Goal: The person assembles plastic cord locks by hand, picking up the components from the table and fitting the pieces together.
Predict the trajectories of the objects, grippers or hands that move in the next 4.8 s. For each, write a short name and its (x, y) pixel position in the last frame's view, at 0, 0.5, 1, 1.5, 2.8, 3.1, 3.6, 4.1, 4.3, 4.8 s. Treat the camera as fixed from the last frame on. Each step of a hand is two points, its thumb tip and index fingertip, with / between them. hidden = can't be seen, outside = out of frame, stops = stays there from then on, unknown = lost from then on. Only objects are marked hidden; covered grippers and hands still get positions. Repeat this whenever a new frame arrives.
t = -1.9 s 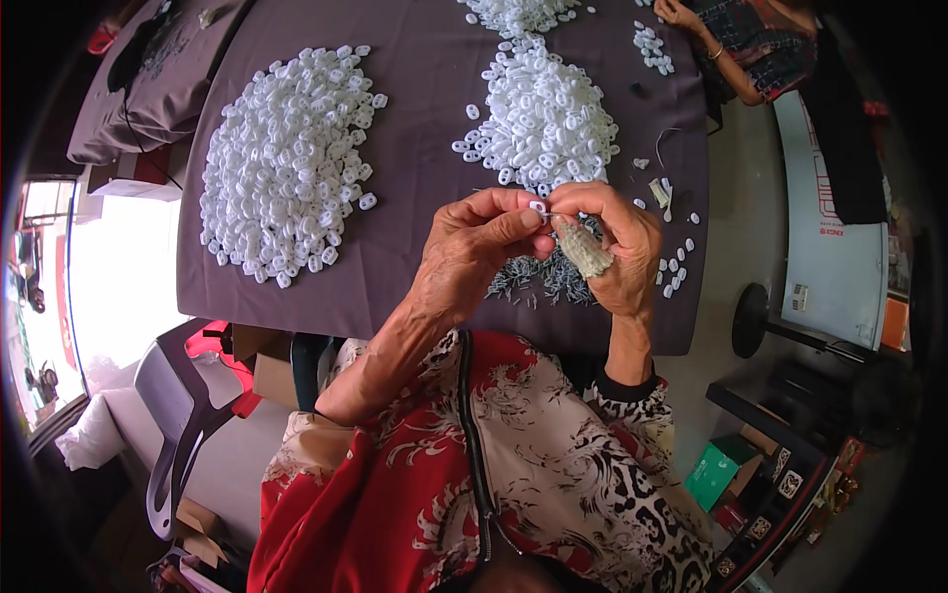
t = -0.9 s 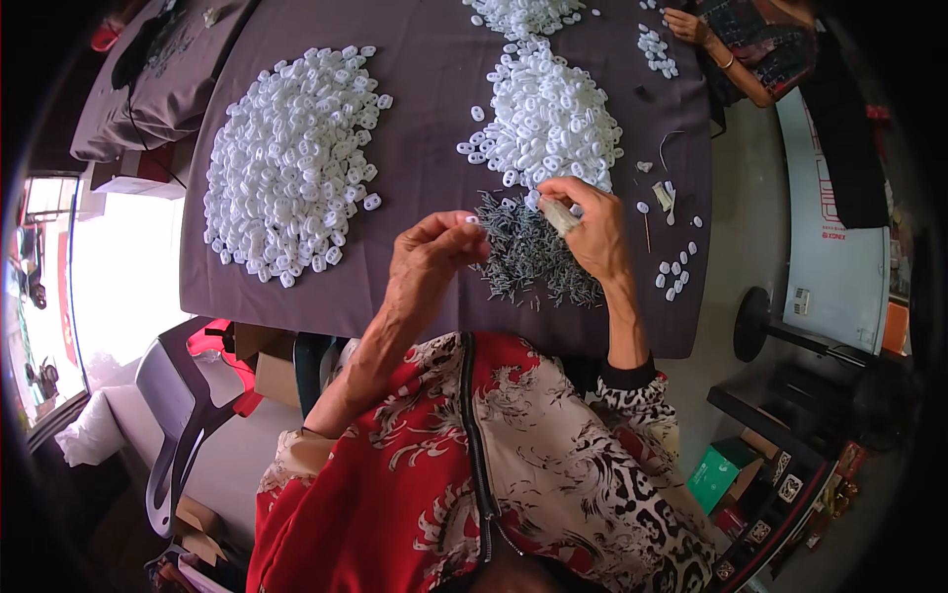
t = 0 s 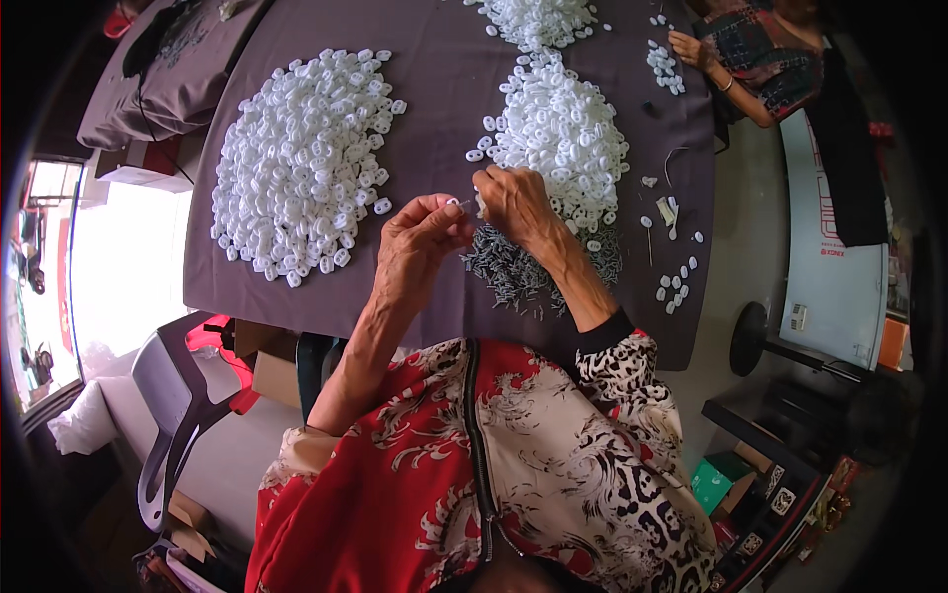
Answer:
white plastic cord lock half: (452, 203) (478, 194) (534, 193) (539, 192) (540, 199) (545, 203) (537, 197) (536, 200) (535, 197) (553, 198)
white plastic cord lock half: hidden (523, 190) (568, 200) (575, 196) (571, 204) (568, 210) (574, 202) (571, 199) (573, 196) (585, 190)
left hand: (451, 206)/(454, 206) (476, 197)/(478, 195) (531, 200)/(534, 200) (536, 199)/(538, 198) (536, 203)/(541, 203) (538, 201)/(543, 203) (527, 197)/(534, 196) (533, 205)/(534, 199) (535, 202)/(534, 197) (550, 199)/(550, 199)
right hand: (482, 190)/(489, 188) (527, 195)/(518, 187) (575, 202)/(564, 192) (580, 197)/(567, 184) (576, 213)/(577, 195) (573, 222)/(575, 208) (580, 212)/(585, 200) (576, 202)/(576, 192) (581, 200)/(578, 189) (595, 197)/(594, 177)

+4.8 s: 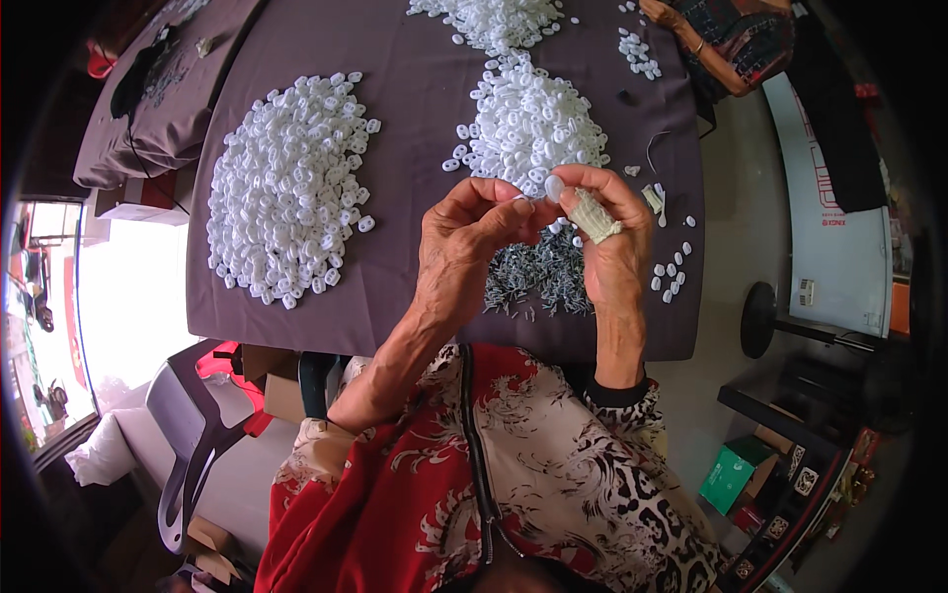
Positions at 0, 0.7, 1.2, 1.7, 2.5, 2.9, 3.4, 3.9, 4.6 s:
white plastic cord lock half: (554, 187) (546, 195) (541, 203) (549, 195) (547, 183) (545, 184) (542, 185) (541, 188) (538, 180)
right hand: (564, 192)/(561, 173) (558, 206)/(552, 180) (556, 221)/(545, 190) (551, 201)/(553, 188) (558, 193)/(555, 171) (559, 192)/(555, 173) (557, 193)/(552, 175) (554, 198)/(550, 178) (549, 190)/(545, 172)

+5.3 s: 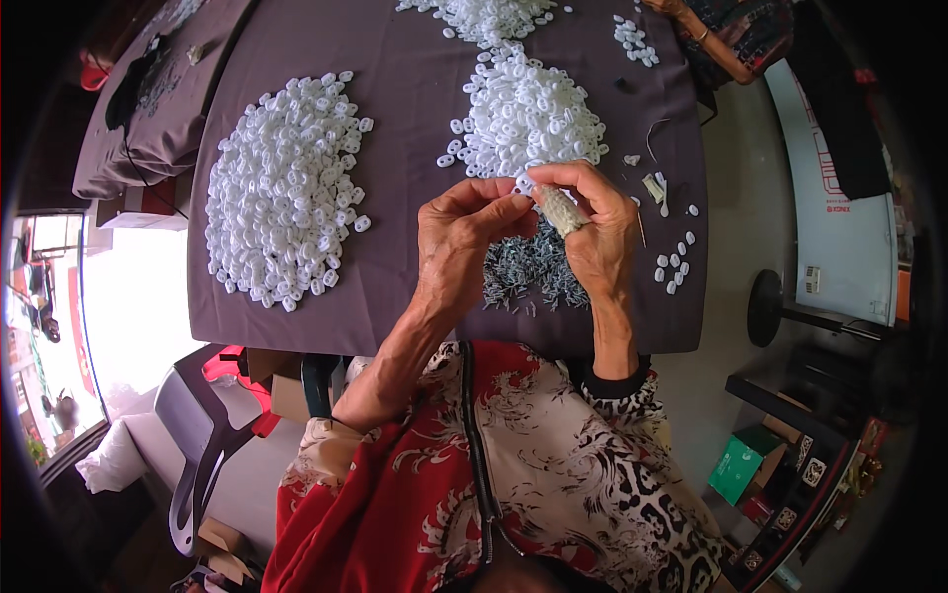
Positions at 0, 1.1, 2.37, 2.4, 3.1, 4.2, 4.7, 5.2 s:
white plastic cord lock half: (520, 191) (521, 192) (526, 200) (526, 200) (529, 203) (530, 211) stops
white plastic cord lock half: (526, 184) (530, 201) (532, 204) (533, 204) (533, 207) (533, 215) stops
left hand: (520, 196)/(518, 191) (497, 177)/(512, 192) (511, 187)/(522, 197) (511, 187)/(521, 196) (515, 193)/(522, 200) (515, 202)/(521, 208) stops
right hand: (539, 190)/(536, 173) (528, 212)/(527, 175) (530, 215)/(531, 178) (531, 215)/(531, 179) (542, 215)/(534, 183) (546, 222)/(533, 192) (529, 224)/(533, 193) (528, 226)/(534, 195)

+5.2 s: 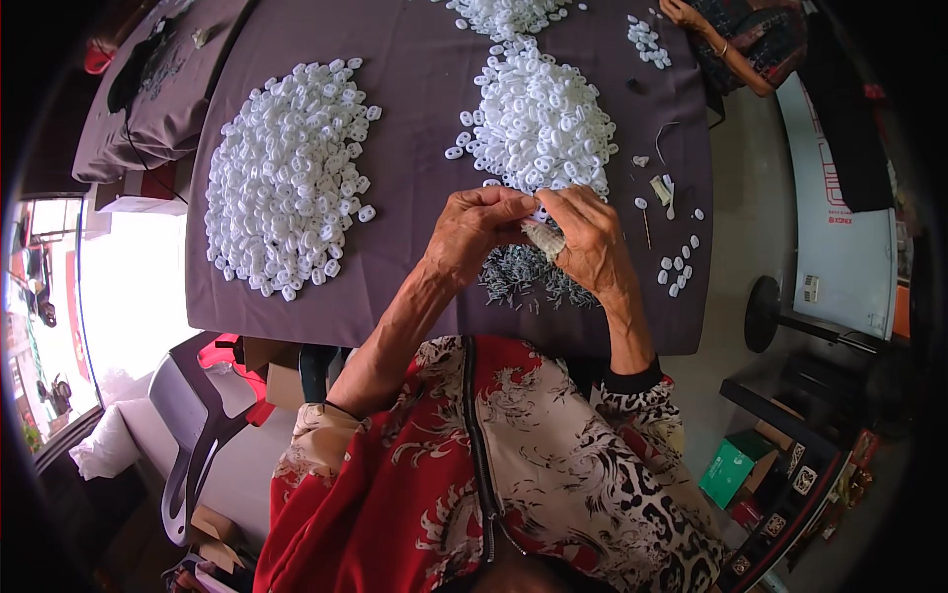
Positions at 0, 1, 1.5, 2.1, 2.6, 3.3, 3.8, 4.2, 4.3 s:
white plastic cord lock half: (539, 211) (543, 211) (527, 209) (300, 177) (372, 197) stops
white plastic cord lock half: (542, 215) (546, 216) (530, 212) (300, 179) (372, 197) stops
white plastic cord lock half: (492, 182) (492, 182) (492, 182) (492, 182) (494, 198) (457, 184) (473, 186) (459, 180) (459, 192)
left hand: (524, 199)/(530, 204) (527, 197)/(536, 207) (505, 201)/(518, 205) (308, 185)/(298, 175) (475, 198)/(475, 189) (445, 182)/(456, 181) (465, 189)/(475, 187) (457, 185)/(459, 185) (458, 195)/(457, 190)
right hand: (535, 223)/(542, 191) (545, 222)/(547, 194) (530, 225)/(534, 191) (520, 194)/(510, 179) (506, 196)/(508, 189) (498, 190)/(502, 190) (508, 209)/(511, 201) (529, 194)/(531, 186) (534, 200)/(536, 193)

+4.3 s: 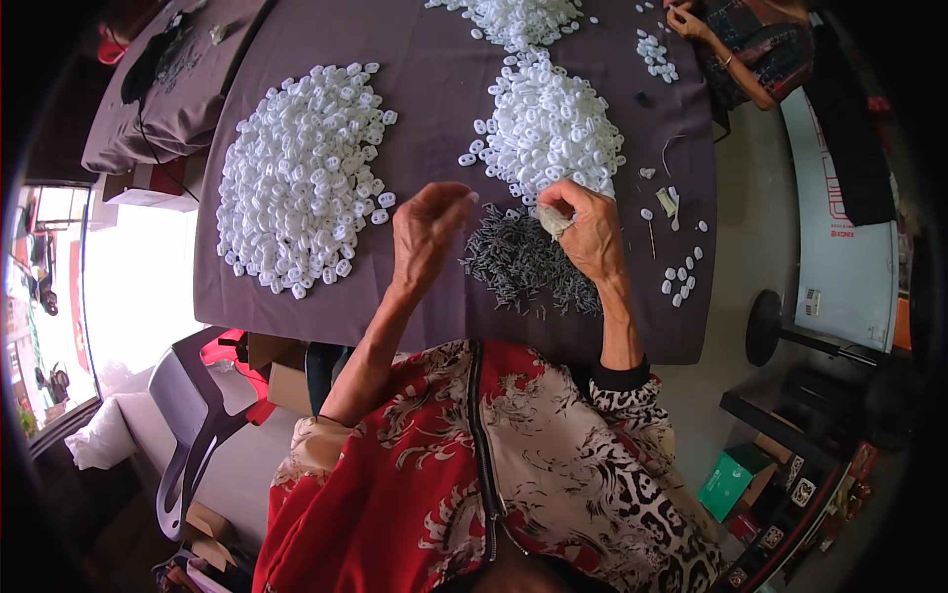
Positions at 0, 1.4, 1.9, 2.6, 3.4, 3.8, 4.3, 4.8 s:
white plastic cord lock half: (472, 197) hidden hidden (528, 205) (529, 209) (532, 211) (524, 209) (523, 213)
left hand: (471, 200)/(469, 196) (507, 194)/(511, 185) (511, 191)/(511, 188) (515, 204)/(526, 203) (519, 213)/(523, 209) (526, 217)/(527, 214) (518, 211)/(519, 211) (520, 221)/(519, 214)
right hand: (544, 208)/(546, 200) (550, 231)/(550, 222) (557, 225)/(554, 219) (550, 213)/(553, 203) (548, 217)/(551, 207) (550, 221)/(557, 210) (549, 216)/(546, 205) (547, 215)/(542, 204)

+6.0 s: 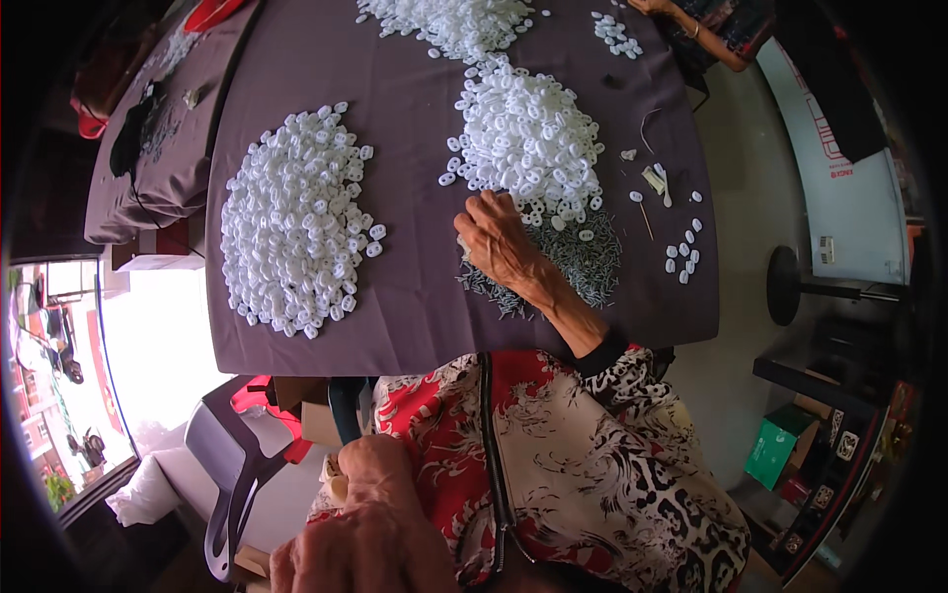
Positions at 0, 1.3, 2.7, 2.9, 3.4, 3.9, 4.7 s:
white plastic cord lock half: hidden (522, 202) (542, 188) (531, 188) (523, 187) stops
left hand: (92, 479)/(114, 536) (380, 349)/(400, 373) (526, 221)/(524, 208) (524, 221)/(520, 205) (514, 212)/(516, 208) stops
right hand: (469, 230)/(470, 230) (532, 203)/(520, 192) (553, 200)/(542, 171) (545, 196)/(536, 170) (538, 195)/(527, 173) (537, 197)/(523, 179) (536, 200)/(521, 182)

